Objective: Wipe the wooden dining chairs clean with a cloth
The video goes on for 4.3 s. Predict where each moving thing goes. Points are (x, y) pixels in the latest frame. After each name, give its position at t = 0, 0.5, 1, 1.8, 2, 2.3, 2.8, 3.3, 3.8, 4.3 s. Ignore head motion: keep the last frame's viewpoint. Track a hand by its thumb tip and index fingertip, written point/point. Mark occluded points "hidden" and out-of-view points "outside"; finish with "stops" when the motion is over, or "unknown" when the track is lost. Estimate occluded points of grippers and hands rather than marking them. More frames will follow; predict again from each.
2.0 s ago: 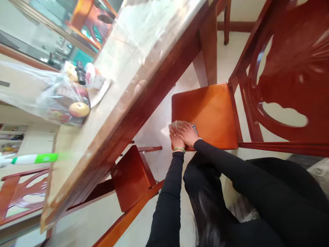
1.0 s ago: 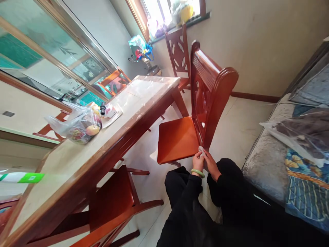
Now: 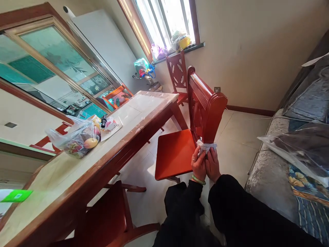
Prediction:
light grey cleaning cloth: (207, 146) (219, 100) (207, 157) (205, 162) (203, 162) (207, 156) (208, 140) (236, 127) (222, 95) (187, 73)
left hand: (203, 157)/(206, 151) (213, 123)/(214, 112) (204, 163)/(206, 163) (204, 170)/(207, 168) (205, 171)/(207, 170) (207, 162)/(207, 161) (208, 146)/(205, 143) (207, 137)/(199, 123) (214, 112)/(207, 99) (215, 112)/(208, 97)
right hand: (206, 160)/(205, 150) (218, 128)/(218, 105) (207, 165)/(206, 161) (209, 173)/(210, 172) (206, 170)/(208, 171) (211, 164)/(214, 161) (212, 149)/(212, 138) (247, 130)/(246, 119) (211, 84)/(201, 92) (184, 69)/(184, 72)

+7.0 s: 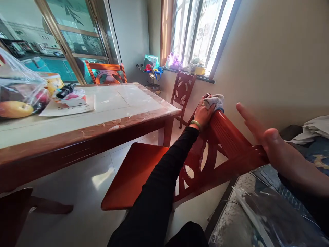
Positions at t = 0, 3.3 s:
light grey cleaning cloth: (214, 102) (200, 110)
left hand: (214, 105)/(216, 100) (208, 109)/(210, 103)

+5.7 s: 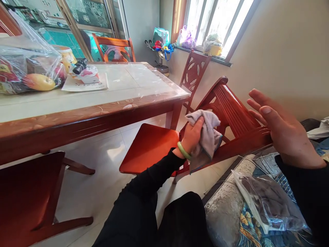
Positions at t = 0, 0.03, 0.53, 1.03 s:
light grey cleaning cloth: (206, 134) (209, 134) (216, 143) (209, 130)
left hand: (206, 119)/(208, 125) (210, 120)/(213, 126) (225, 152)/(228, 149) (210, 129)/(210, 121)

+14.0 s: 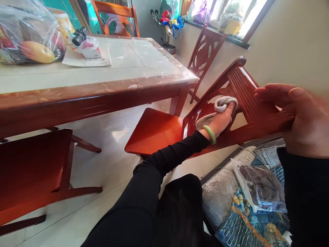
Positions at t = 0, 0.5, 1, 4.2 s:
light grey cleaning cloth: (225, 104) (220, 108) (216, 111) (203, 114)

